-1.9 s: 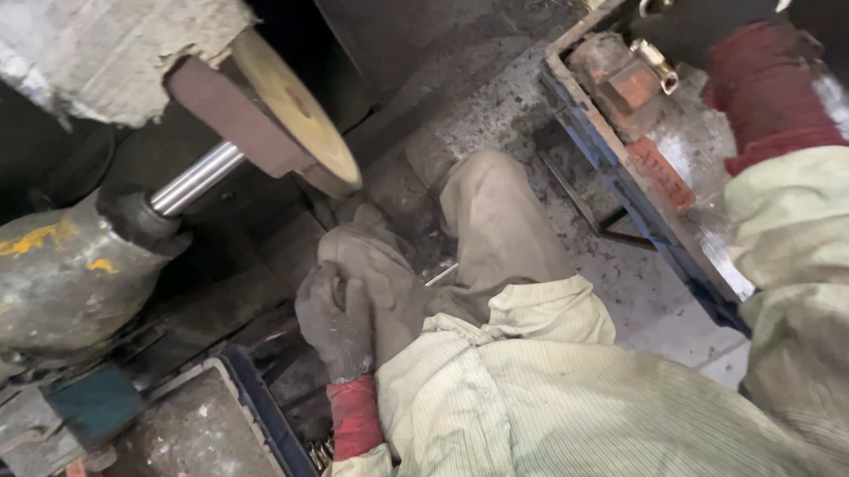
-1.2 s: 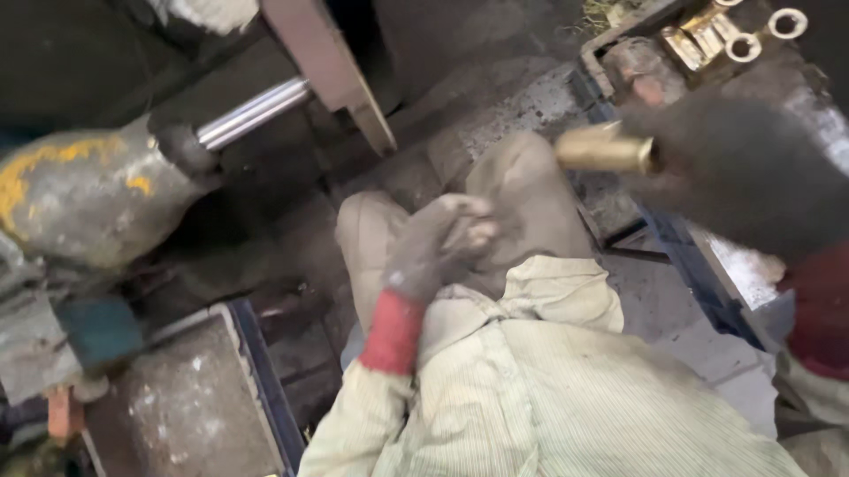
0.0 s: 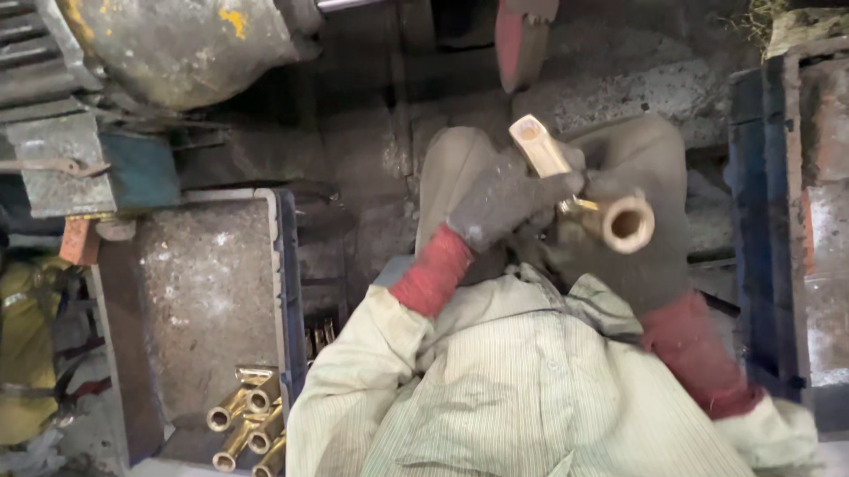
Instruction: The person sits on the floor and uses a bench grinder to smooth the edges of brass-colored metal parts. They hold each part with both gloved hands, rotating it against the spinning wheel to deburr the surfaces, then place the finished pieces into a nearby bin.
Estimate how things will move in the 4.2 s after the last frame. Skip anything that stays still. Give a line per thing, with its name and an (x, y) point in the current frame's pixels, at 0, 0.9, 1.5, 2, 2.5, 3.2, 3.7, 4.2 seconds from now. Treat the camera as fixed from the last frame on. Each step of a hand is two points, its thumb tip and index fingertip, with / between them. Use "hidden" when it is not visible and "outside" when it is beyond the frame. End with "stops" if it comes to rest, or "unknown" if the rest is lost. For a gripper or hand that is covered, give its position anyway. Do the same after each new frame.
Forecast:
brass faucet body: (578, 192) (550, 113) (556, 136) (558, 130) (549, 114) (573, 118) (572, 101) (576, 153)
left hand: (567, 179)/(572, 167) (554, 122)/(561, 125) (555, 134)/(564, 128) (557, 125)/(564, 126) (546, 130)/(549, 124) (576, 120)/(567, 129) (564, 105)/(566, 112) (550, 135)/(557, 167)
right hand: (556, 238)/(604, 183) (525, 137)/(561, 111) (528, 161)/(557, 139) (535, 149)/(560, 137) (526, 131)/(551, 120) (587, 101)/(597, 91) (577, 61)/(588, 54) (594, 168)/(595, 148)

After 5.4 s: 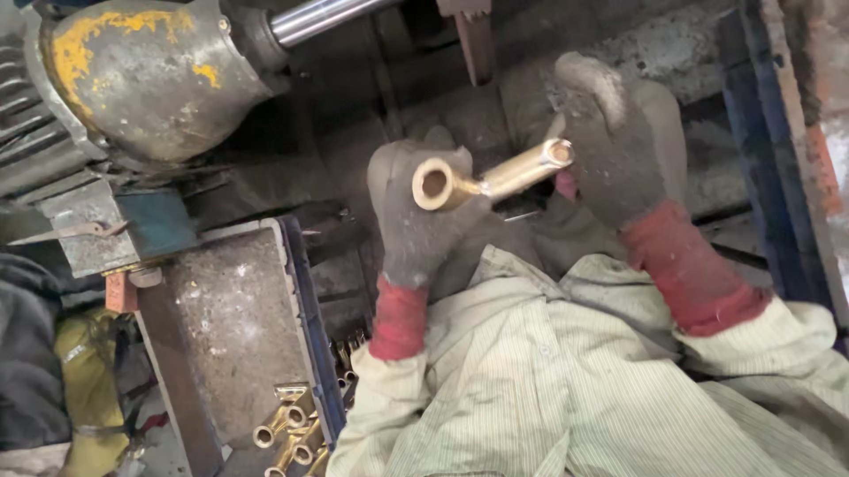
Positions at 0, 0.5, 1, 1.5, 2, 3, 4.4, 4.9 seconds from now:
brass faucet body: (488, 179) (447, 113) (443, 108) (490, 171) (490, 176) (485, 174) (454, 99) (486, 183)
orange polishing compound bar: (823, 170) (823, 170) (823, 170) (823, 170) (823, 170) (836, 136) (489, 139) (803, 111)
left hand: (482, 195)/(452, 157) (437, 98)/(430, 94) (434, 87)/(431, 98) (475, 183)/(445, 150) (478, 190)/(453, 156) (479, 184)/(457, 148) (451, 94)/(424, 72) (467, 186)/(451, 158)
right hand: (569, 102)/(558, 74) (502, 39)/(493, 19) (487, 70)/(482, 44) (716, 79)/(730, 57) (820, 187)/(847, 178) (809, 151)/(846, 150) (494, 126)/(499, 120) (754, 43)/(848, 24)

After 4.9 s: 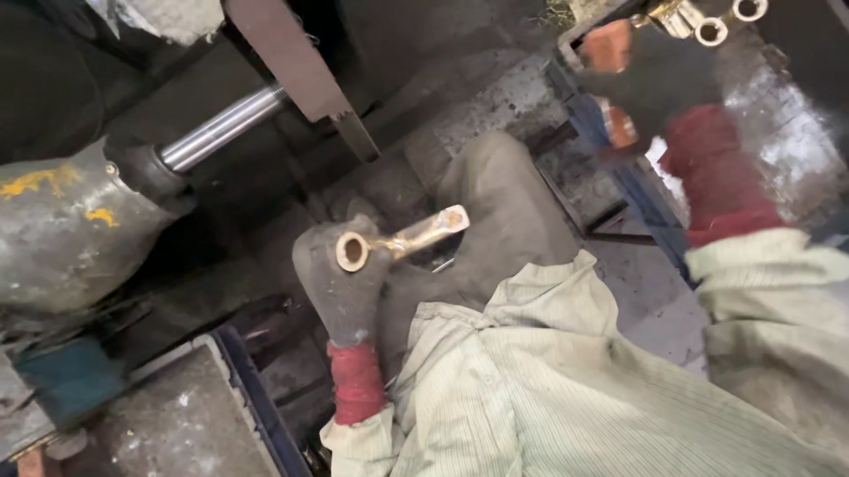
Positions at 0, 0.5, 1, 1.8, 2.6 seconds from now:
brass faucet body: (401, 240) (437, 228) (421, 244) (395, 278) (346, 180)
orange polishing compound bar: (617, 123) (605, 93) (605, 93) (605, 93) hidden
left hand: (386, 247)/(363, 228) (415, 245)/(385, 214) (398, 264)/(381, 241) (377, 270)/(364, 249) (317, 140)/(317, 142)
right hand: (570, 81)/(627, 55) (570, 140)/(572, 139) (537, 182)/(517, 171) (420, 225)/(408, 208) (369, 119)/(355, 102)

